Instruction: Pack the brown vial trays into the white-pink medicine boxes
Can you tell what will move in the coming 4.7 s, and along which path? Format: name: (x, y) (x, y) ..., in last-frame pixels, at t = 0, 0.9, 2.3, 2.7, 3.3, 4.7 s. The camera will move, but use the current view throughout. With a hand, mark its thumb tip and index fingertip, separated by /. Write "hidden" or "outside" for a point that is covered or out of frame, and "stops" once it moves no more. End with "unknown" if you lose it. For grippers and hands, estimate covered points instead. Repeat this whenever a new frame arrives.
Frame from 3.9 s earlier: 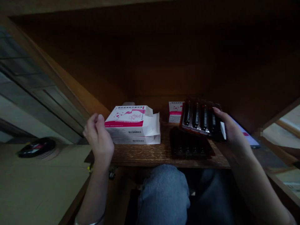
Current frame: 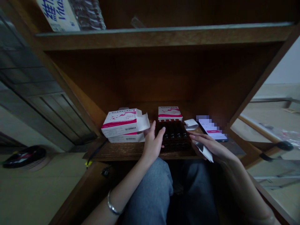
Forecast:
white-pink medicine box: (170, 113) (170, 113) (170, 112) (170, 104) (168, 93) (157, 95)
folded white leaflet: (205, 151) (204, 141) (192, 127) stops
left hand: (166, 127)/(155, 120) (168, 139)/(157, 124) (171, 106)/(170, 109) (168, 101)/(164, 97) (157, 101)/(149, 92) (143, 84)/(144, 87)
right hand: (188, 137)/(185, 136) (201, 124)/(193, 123) (176, 111)/(174, 114) (176, 104)/(174, 102) (179, 98)/(175, 94) (191, 107)/(197, 97)

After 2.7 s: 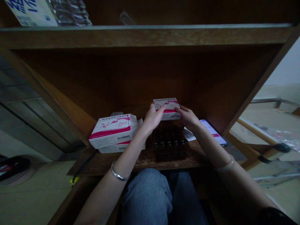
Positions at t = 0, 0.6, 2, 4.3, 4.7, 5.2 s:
white-pink medicine box: (166, 108) (165, 99) (153, 101) (107, 122) (108, 119) (108, 119)
left hand: (165, 105)/(160, 101) (152, 108)/(144, 97) (136, 90)/(138, 93) (72, 115)/(90, 114) (111, 129)/(97, 111) (129, 122)/(116, 106)
right hand: (173, 108)/(171, 106) (177, 104)/(173, 99) (190, 114)/(196, 102) (192, 102)/(190, 105) (191, 102)/(189, 104) (187, 105)/(185, 108)

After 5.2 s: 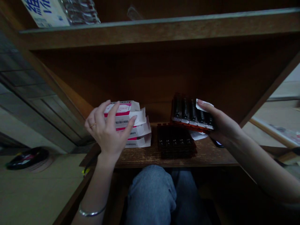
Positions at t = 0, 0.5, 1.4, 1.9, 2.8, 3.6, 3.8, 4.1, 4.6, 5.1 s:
brown vial tray bundle: (192, 113) (188, 122) (184, 127) (183, 127) (180, 123) (177, 128) stops
folded white leaflet: (203, 106) (202, 110) (202, 124) (198, 119) stops
left hand: (135, 119)/(123, 102) (191, 146)/(179, 103) (187, 145)/(174, 115) (182, 145)/(169, 115) (181, 141)/(160, 107) (180, 152)/(157, 116) (176, 156)/(160, 124) (171, 147)/(170, 129) (156, 154)/(151, 153) (168, 177)/(164, 182)
right hand: (195, 102)/(192, 105) (192, 106)/(185, 111) (196, 128)/(197, 120) (202, 115)/(198, 109) (192, 111)/(187, 102) (199, 121)/(188, 112) (200, 125)/(188, 118) (193, 128)/(184, 123) (197, 175)/(190, 174) (174, 180)/(180, 183)

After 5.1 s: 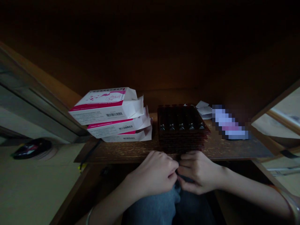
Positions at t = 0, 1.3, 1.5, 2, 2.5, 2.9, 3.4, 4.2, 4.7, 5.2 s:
left hand: (170, 173)/(166, 179) (178, 173)/(173, 177) (175, 172)/(171, 180) (173, 167)/(163, 176) (173, 164)/(161, 171) (172, 161)/(157, 170) (170, 157)/(154, 164) (173, 161)/(158, 167) (172, 161)/(157, 166) (172, 160)/(157, 170)
right hand: (178, 178)/(183, 180) (183, 180)/(189, 182) (180, 178)/(187, 180) (176, 177)/(184, 179) (176, 175)/(183, 176) (176, 175)/(183, 176) (174, 172)/(182, 171) (175, 171)/(179, 170) (175, 171)/(180, 171) (176, 173)/(182, 173)

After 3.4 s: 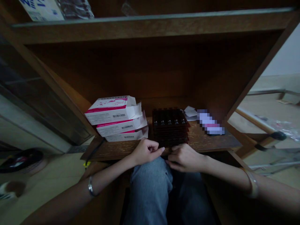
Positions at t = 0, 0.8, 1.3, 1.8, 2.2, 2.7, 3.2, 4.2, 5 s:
brown vial tray bundle: (170, 119) (170, 119) (170, 119) (170, 119) (170, 119) (170, 119) (170, 119) (169, 121) (173, 111)
left hand: (164, 149)/(151, 155) (166, 153)/(154, 158) (165, 153)/(153, 158) (165, 151)/(153, 159) (159, 134)/(154, 121) (161, 132)/(164, 118) (162, 135)/(163, 118) (166, 134)/(154, 111) (169, 125)/(160, 96)
right hand: (168, 163)/(174, 164) (168, 163)/(172, 163) (168, 163)/(173, 163) (169, 164)/(175, 165) (185, 142)/(182, 132) (179, 132)/(174, 118) (178, 135)/(175, 118) (179, 133)/(181, 112) (182, 111)/(178, 116)

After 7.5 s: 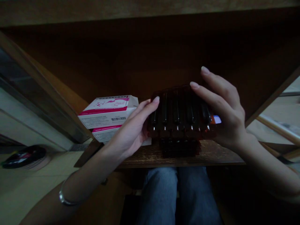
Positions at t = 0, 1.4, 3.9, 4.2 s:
brown vial tray bundle: (180, 114) (191, 93) (183, 110) (202, 97)
left hand: (159, 98)/(163, 100) (162, 115)/(164, 80) (154, 93)/(162, 107) unknown
right hand: (193, 116)/(192, 86) (200, 89)/(196, 98) (198, 113)/(195, 89) (192, 117)/(203, 90)

